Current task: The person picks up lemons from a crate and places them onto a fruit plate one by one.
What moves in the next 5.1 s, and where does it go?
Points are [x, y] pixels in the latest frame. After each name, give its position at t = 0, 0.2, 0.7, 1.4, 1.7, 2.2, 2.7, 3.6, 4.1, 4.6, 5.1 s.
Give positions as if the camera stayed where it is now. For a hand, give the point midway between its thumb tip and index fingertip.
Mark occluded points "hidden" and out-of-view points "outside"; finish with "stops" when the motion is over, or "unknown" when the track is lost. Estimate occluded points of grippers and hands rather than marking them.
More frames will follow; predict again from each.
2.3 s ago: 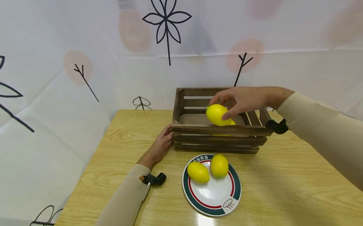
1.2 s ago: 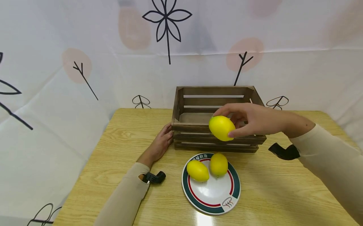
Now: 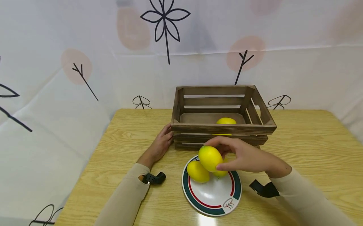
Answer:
yellow lemon: [210, 159] [209, 158] [208, 159] [206, 161] [206, 162] [206, 163] [206, 163] [204, 164] stops
right hand: [216, 157] [215, 157] [213, 158] [210, 160] [209, 162] [209, 162] [209, 163] [210, 162] [214, 157] [223, 152] [227, 138]

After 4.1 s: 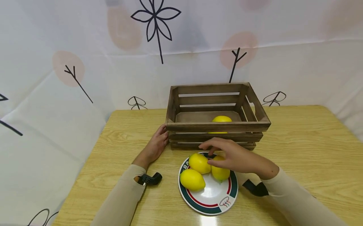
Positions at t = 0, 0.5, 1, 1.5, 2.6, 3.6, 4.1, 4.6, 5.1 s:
right hand: [208, 156] [217, 150] [220, 136] [218, 115] [213, 99] [214, 106] [214, 113] [220, 116] [222, 118]

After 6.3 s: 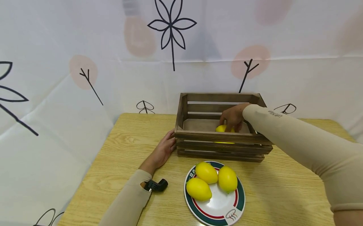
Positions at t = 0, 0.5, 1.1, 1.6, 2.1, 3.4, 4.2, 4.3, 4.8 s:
yellow lemon: [225, 130] [224, 130] [223, 124] [225, 121] [223, 116] [220, 106] [220, 115] [220, 118] [221, 134]
right hand: [227, 130] [227, 132] [226, 123] [227, 121] [225, 115] [223, 104] [222, 113] [222, 116] [223, 132]

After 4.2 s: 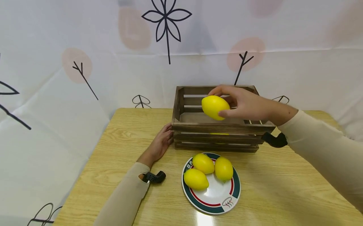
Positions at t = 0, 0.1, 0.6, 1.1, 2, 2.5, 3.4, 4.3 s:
yellow lemon: [216, 107] [216, 110] [217, 126] [214, 143] [213, 156] [213, 164] [213, 170] [213, 175]
right hand: [218, 106] [218, 108] [219, 124] [216, 143] [216, 155] [216, 163] [213, 171] [214, 177]

